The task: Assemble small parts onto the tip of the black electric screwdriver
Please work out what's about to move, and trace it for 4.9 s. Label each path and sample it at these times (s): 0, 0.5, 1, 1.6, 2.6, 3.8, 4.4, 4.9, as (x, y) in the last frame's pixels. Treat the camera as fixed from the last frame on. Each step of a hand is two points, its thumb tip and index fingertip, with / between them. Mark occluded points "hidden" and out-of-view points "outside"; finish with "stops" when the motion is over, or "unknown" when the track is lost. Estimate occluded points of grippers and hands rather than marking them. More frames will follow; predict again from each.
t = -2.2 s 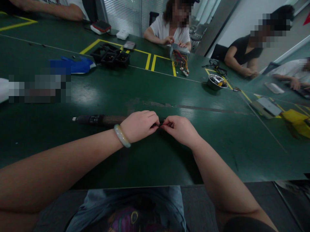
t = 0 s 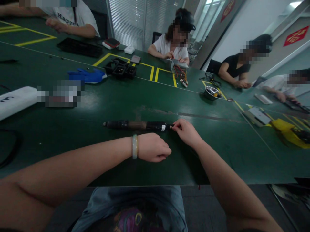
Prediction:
black corded electric screwdriver: (137, 126) (222, 129) (226, 128) (218, 125) (131, 119) stops
left hand: (165, 157)/(163, 156) (163, 157)/(162, 154) (164, 157)/(162, 154) (165, 157)/(162, 153) (164, 128)/(165, 112) (162, 127)/(163, 125) stops
right hand: (174, 127)/(175, 128) (247, 149)/(248, 151) (253, 151)/(249, 147) (235, 128)/(232, 130) (176, 119)/(174, 114) (165, 128)/(166, 130) (166, 127)/(165, 128) (171, 132)/(172, 131)

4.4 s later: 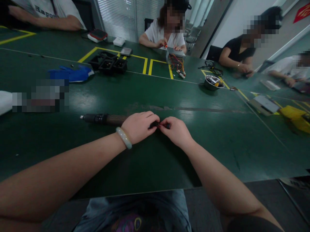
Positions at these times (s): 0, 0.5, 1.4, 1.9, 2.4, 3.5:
right hand: (160, 126)/(161, 127) (167, 130)/(169, 128) (165, 131)/(167, 133) (162, 128)/(163, 129) (163, 127)/(163, 129) (163, 124)/(163, 126)

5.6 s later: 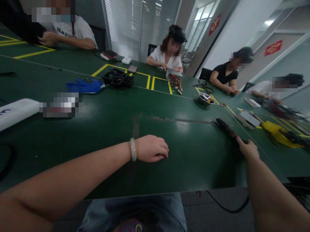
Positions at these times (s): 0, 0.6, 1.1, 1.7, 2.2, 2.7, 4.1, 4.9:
black corded electric screwdriver: hidden (187, 118) (134, 125) (136, 124) (137, 125) (134, 127) (131, 127) (130, 127)
left hand: (164, 158)/(168, 158) (166, 158)/(171, 158) (166, 160)/(167, 159) (166, 141)/(169, 136) (158, 131)/(162, 123) (158, 137)/(160, 131) (159, 134)/(159, 132) (159, 134)/(159, 131)

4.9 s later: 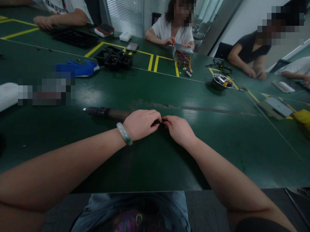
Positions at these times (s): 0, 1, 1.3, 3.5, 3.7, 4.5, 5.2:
black corded electric screwdriver: (122, 115) (121, 116) (121, 116) hidden (244, 118) (194, 117) (118, 116)
left hand: (159, 124)/(160, 121) (159, 124)/(159, 120) (159, 125)/(159, 121) (162, 155)/(160, 150) (162, 154)/(160, 150) (166, 146)/(167, 143) (159, 122)/(162, 109)

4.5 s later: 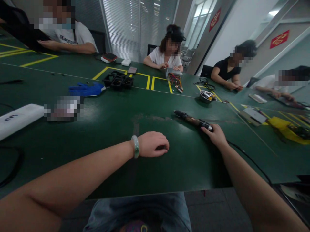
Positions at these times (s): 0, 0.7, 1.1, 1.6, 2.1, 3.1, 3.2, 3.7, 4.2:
black corded electric screwdriver: (186, 126) (127, 128) (127, 128) (126, 129) (125, 130) (123, 136) stops
left hand: (166, 151)/(166, 149) (159, 132)/(161, 121) (160, 131)/(160, 126) (159, 134)/(159, 131) (158, 132)/(158, 127) (157, 137)/(158, 135) stops

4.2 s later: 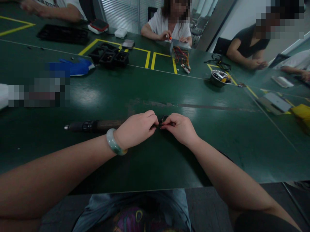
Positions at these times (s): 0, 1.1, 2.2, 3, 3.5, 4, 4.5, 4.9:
black corded electric screwdriver: (111, 125) (112, 125) (111, 127) (225, 113) (230, 115) (216, 109) (127, 111) (125, 113)
left hand: (155, 128)/(156, 125) (156, 127)/(155, 125) (161, 175)/(157, 170) (161, 175)/(156, 168) (161, 174)/(157, 168) (162, 173)/(158, 166) (156, 124)/(165, 112) (160, 125)/(163, 110)
right hand: (163, 126)/(164, 126) (160, 124)/(164, 125) (161, 125)/(162, 125) (253, 132)/(256, 134) (250, 131)/(255, 123) (222, 116)/(228, 114) (151, 120)/(149, 108) (176, 126)/(181, 124)

